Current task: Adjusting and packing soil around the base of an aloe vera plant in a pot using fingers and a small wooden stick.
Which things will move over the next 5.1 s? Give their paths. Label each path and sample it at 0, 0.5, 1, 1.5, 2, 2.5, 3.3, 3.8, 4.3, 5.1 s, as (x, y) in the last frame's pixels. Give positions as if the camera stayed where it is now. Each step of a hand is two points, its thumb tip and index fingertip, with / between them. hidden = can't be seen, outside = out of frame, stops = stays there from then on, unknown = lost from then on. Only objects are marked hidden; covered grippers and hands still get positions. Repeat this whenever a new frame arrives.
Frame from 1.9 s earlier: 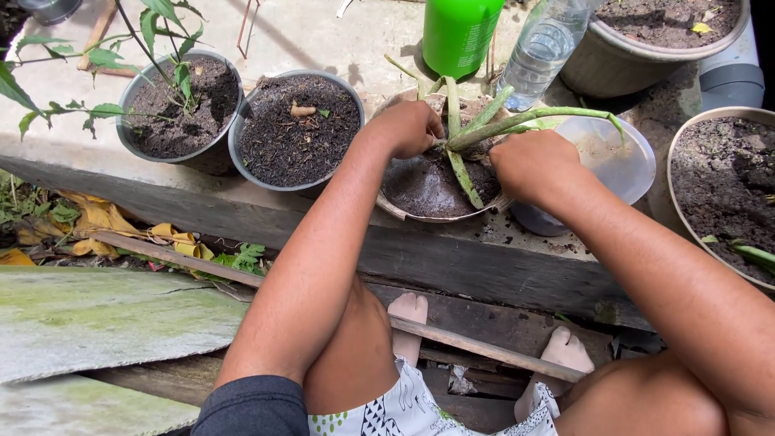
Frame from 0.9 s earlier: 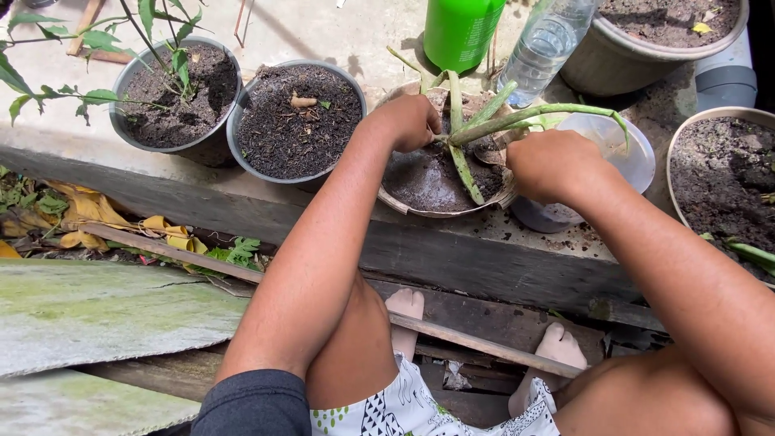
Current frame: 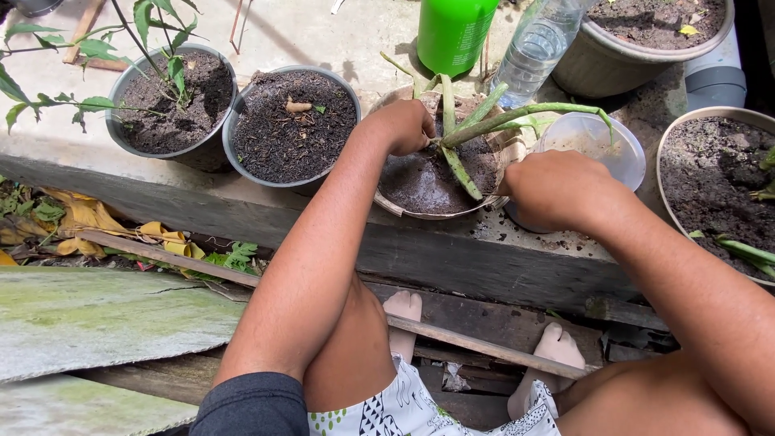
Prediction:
small soil-covered spoon: (498, 191) (482, 201) (493, 174) (508, 150) (506, 111) (439, 140) (452, 184) (454, 175) (456, 167) (470, 169)
left hand: (429, 142)/(435, 140) (427, 143)/(433, 141) (419, 141)/(435, 138) (488, 160)/(505, 142) (510, 137)/(506, 135) (454, 152)/(455, 155) (428, 189)/(458, 191) (439, 160)/(443, 155) (435, 159)/(436, 162) (442, 158)/(461, 166)
right hand: (532, 193)/(526, 205) (516, 203)/(510, 216) (550, 178)/(526, 183) (530, 118)/(527, 127) (586, 111)/(581, 90) (581, 152)/(569, 141) (567, 182)/(551, 173) (573, 202)/(560, 189) (497, 205)/(501, 200) (528, 206)/(521, 187)

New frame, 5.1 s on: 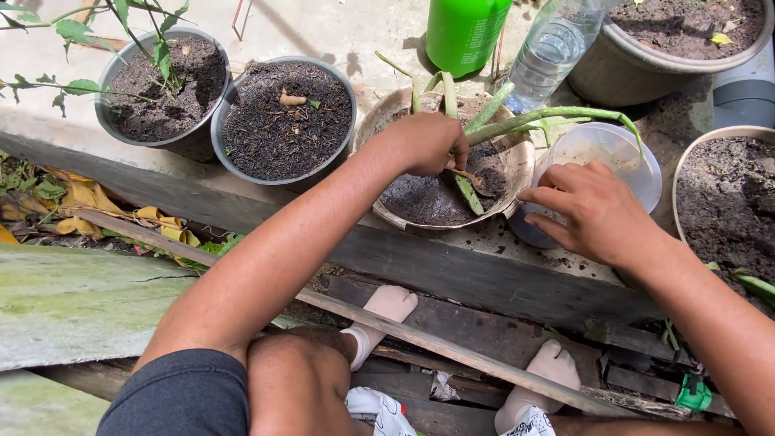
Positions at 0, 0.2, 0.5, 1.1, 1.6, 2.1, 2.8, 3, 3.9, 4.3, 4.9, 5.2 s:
small soil-covered spoon: (470, 177) (464, 179) (465, 179) (477, 183) (472, 183) (475, 179) (474, 179) (471, 177) (478, 182) (482, 167) (484, 163) (471, 166)
left hand: (441, 163)/(461, 172) (436, 160)/(455, 174) (451, 182)/(463, 174) (445, 176)/(446, 177) (444, 168)/(463, 175) (455, 170)/(468, 172) (447, 168)/(466, 173) (444, 159)/(451, 156) (445, 167)/(448, 179) (447, 163)/(450, 173) (452, 167)/(454, 175) (440, 158)/(443, 171)

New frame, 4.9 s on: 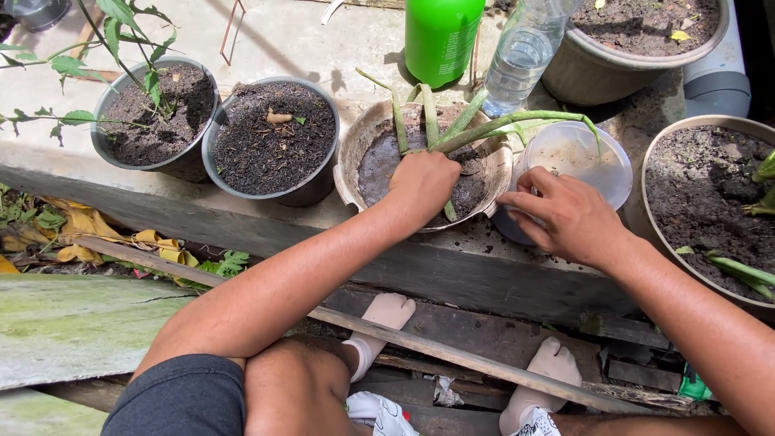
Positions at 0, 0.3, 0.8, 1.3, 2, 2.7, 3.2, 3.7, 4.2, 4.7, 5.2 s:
small soil-covered spoon: (466, 168) (454, 171) (453, 182) (462, 179) (464, 173) (455, 171) (443, 173) (439, 185) (440, 192) (465, 169) (455, 172)
left hand: (437, 174)/(439, 182) (424, 166)/(428, 179) (423, 170)/(427, 181) (435, 168)/(437, 178) (434, 170)/(436, 181) (427, 164)/(432, 172) (420, 158)/(421, 166) (425, 170)/(428, 172) (427, 187)/(430, 184) (438, 160)/(460, 163) (429, 152)/(434, 158)

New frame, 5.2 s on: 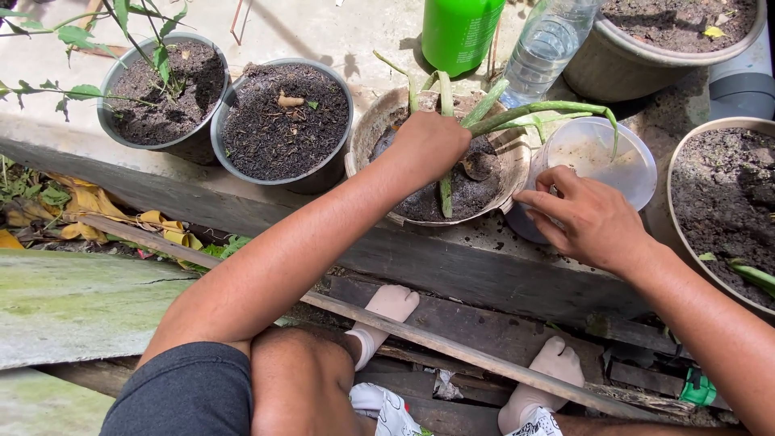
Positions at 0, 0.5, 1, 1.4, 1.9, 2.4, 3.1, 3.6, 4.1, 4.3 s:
small soil-covered spoon: (469, 166) (468, 158) (469, 158) (479, 165) (484, 161) (479, 157) (479, 162) (482, 172) (468, 172) (464, 172)
left hand: (443, 143)/(447, 150) (442, 151)/(444, 151) (439, 154)/(441, 159) (446, 164)/(452, 172) (453, 168)/(451, 176) (447, 157)/(449, 168) (441, 171)/(449, 177) (453, 174)/(455, 175) (451, 164)/(447, 157) (445, 158)/(438, 157)

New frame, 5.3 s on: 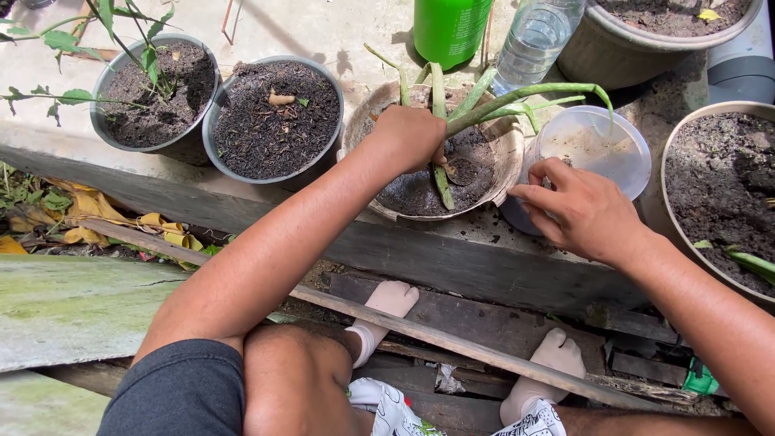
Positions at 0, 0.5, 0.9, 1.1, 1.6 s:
left hand: (446, 167)/(429, 153) (439, 168)/(449, 169) (424, 163)/(443, 162) (433, 173)/(433, 171) (426, 168)/(440, 175)

